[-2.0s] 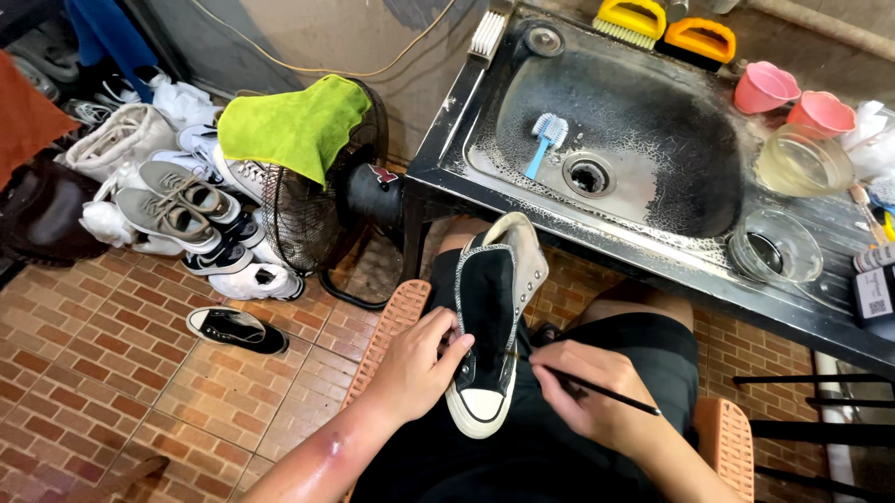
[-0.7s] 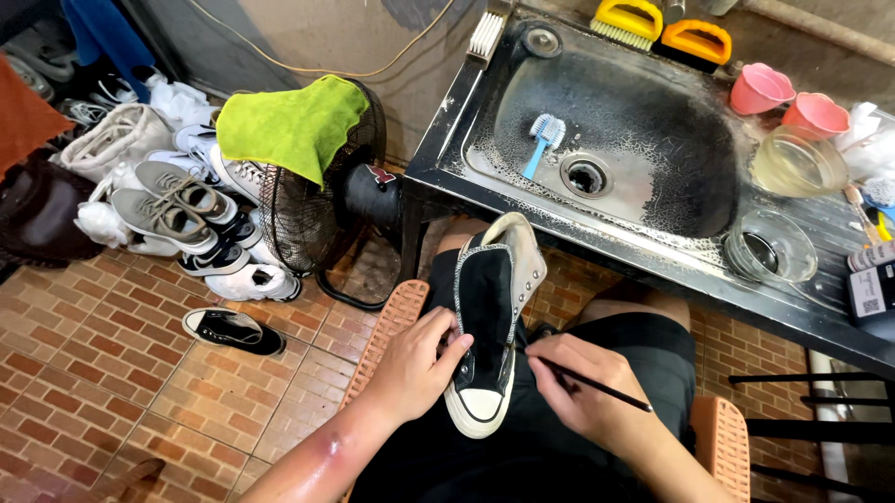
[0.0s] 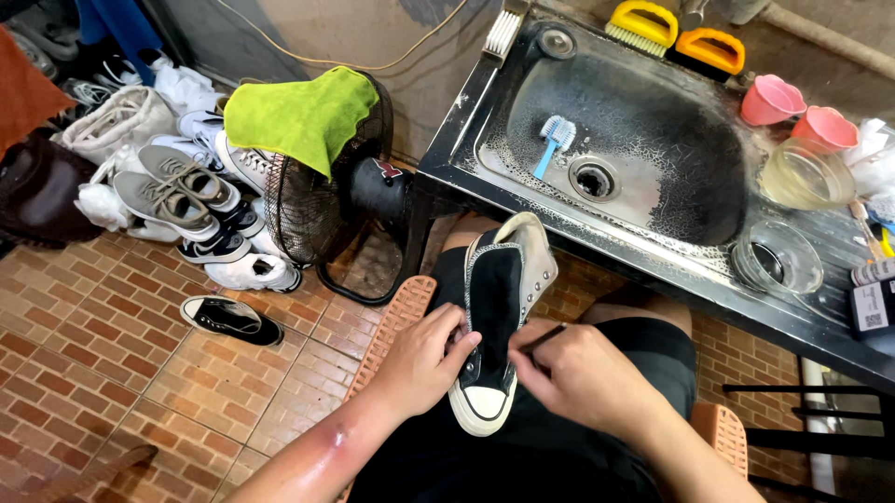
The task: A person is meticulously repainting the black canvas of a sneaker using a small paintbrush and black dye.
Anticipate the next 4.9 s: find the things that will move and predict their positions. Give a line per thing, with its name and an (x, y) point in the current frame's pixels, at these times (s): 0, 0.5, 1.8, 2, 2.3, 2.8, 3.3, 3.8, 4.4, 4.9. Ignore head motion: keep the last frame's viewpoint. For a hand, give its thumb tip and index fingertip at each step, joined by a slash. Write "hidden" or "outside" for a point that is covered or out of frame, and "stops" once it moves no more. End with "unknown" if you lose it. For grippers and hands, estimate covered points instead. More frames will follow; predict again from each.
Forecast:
thin black paintbrush: (537, 341) (532, 335) (548, 341) (546, 350) (556, 359) (584, 358) (559, 372) (868, 321) outside (881, 279)
black high-top sneaker with white toe cap: (492, 326) (490, 327) (490, 327) (489, 327) (489, 326) (492, 327) (491, 326) (492, 325) (527, 327) (527, 327)
left hand: (476, 335)/(461, 340) (474, 335)/(458, 343) (474, 334)/(457, 343) (471, 332)/(454, 343) (471, 333)/(455, 343) (473, 333)/(456, 342) (472, 334)/(456, 342) (472, 335)/(461, 337) (522, 253)/(513, 260) (546, 257)/(538, 256)
right hand: (511, 357)/(545, 379) (509, 350)/(550, 371) (518, 343)/(518, 342) (516, 360)/(518, 361) (519, 364)/(523, 361) (537, 342)/(531, 330) (520, 368)/(521, 367) (851, 301)/(849, 291) (843, 273)/(834, 274) (830, 268)/(825, 269)

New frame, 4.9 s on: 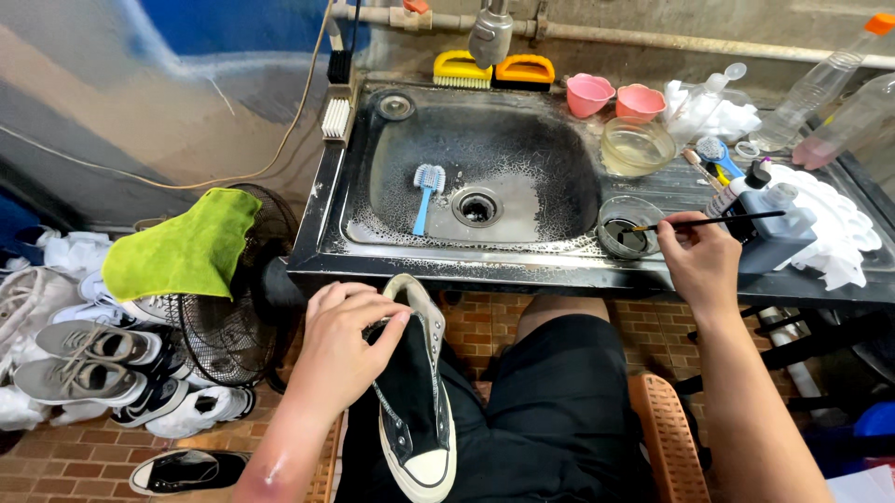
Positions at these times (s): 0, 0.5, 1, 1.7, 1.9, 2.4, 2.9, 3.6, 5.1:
thin black paintbrush: (703, 221) (708, 217) (555, 365) (477, 345) (475, 342) (474, 365) (468, 363) (472, 359) (674, 293)
black high-top sneaker with white toe cap: (414, 388) (408, 390) (402, 393) stops
left hand: (407, 317)/(406, 316) (402, 314)/(411, 317) (388, 306)/(394, 317) (384, 308)/(388, 314) (383, 308)/(387, 316) (385, 308)/(391, 316) (384, 306)/(388, 316) (385, 306)/(392, 313) (384, 308)/(390, 321)
right hand: (665, 224)/(663, 226) (665, 218)/(662, 221) (490, 358)/(484, 355) (431, 349)/(426, 350) (433, 339)/(423, 337) (430, 367)/(420, 366) (427, 367)/(418, 363) (435, 349)/(423, 342) (638, 260)/(639, 250)

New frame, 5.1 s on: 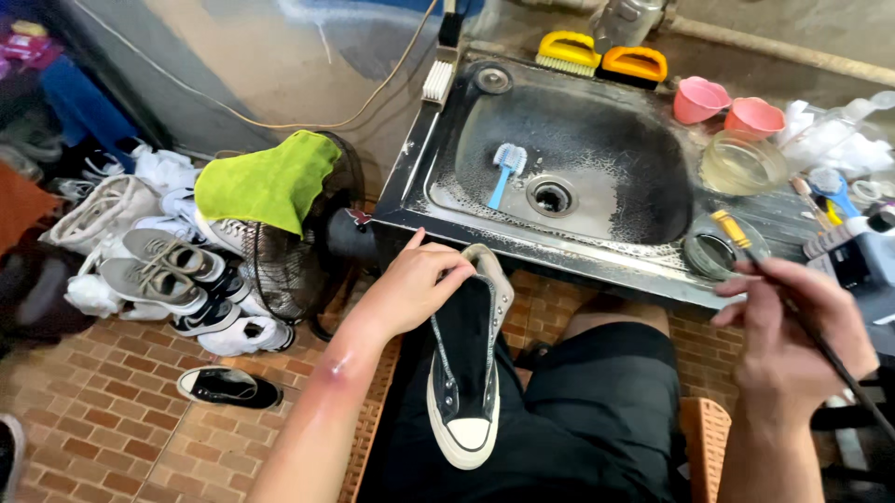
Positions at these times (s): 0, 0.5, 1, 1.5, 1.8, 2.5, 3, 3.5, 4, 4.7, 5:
thin black paintbrush: (800, 316) (833, 261) (817, 260) (822, 262) (838, 263) (569, 353) (574, 347) (565, 356) (556, 354) (556, 358) (559, 349)
right hand: (764, 274)/(767, 263) (788, 251)/(782, 252) (771, 251)/(764, 254) (778, 247)/(773, 251) (789, 246)/(779, 248) (518, 349)/(512, 345) (525, 331)/(519, 324) (518, 348)/(511, 347) (513, 351)/(505, 350) (505, 347)/(497, 335) (512, 344)/(504, 340)

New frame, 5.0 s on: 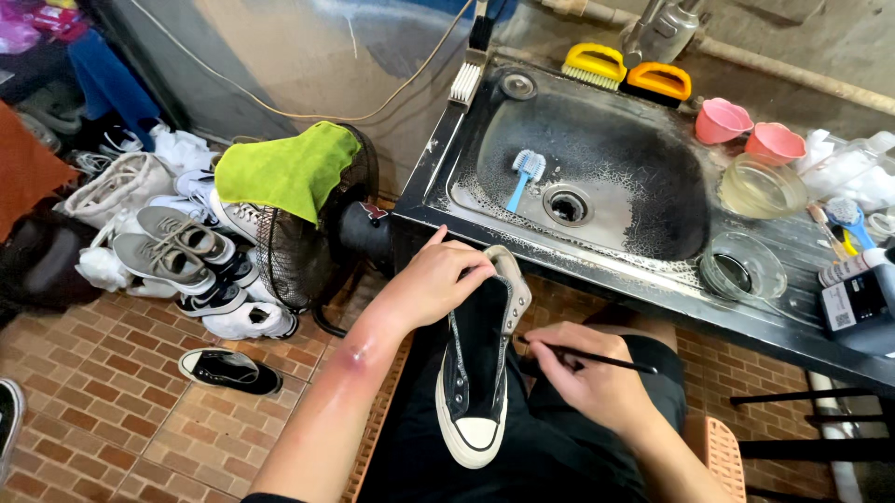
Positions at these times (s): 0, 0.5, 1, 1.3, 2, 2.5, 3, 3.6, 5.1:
thin black paintbrush: (582, 355) (574, 367) (562, 377) (567, 375) (561, 380) (568, 376) (564, 373) (807, 316) (842, 268)
right hand: (534, 346)/(526, 341) (532, 362)/(522, 364) (524, 371)/(514, 369) (526, 365)/(517, 363) (520, 380)/(512, 379) (527, 367)/(518, 357) (523, 364)/(518, 358) (775, 286)/(775, 286) (796, 260)/(790, 262)

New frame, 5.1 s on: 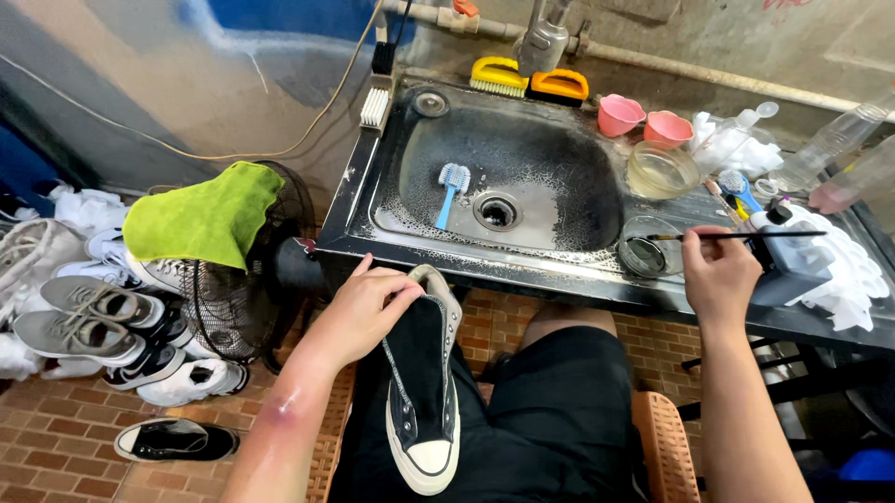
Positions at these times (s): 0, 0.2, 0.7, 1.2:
thin black paintbrush: (730, 236) (725, 268) (517, 406) (498, 393)
right hand: (693, 235)/(689, 238) (678, 253)/(667, 251) (467, 407)/(463, 406) (457, 406)/(454, 406)

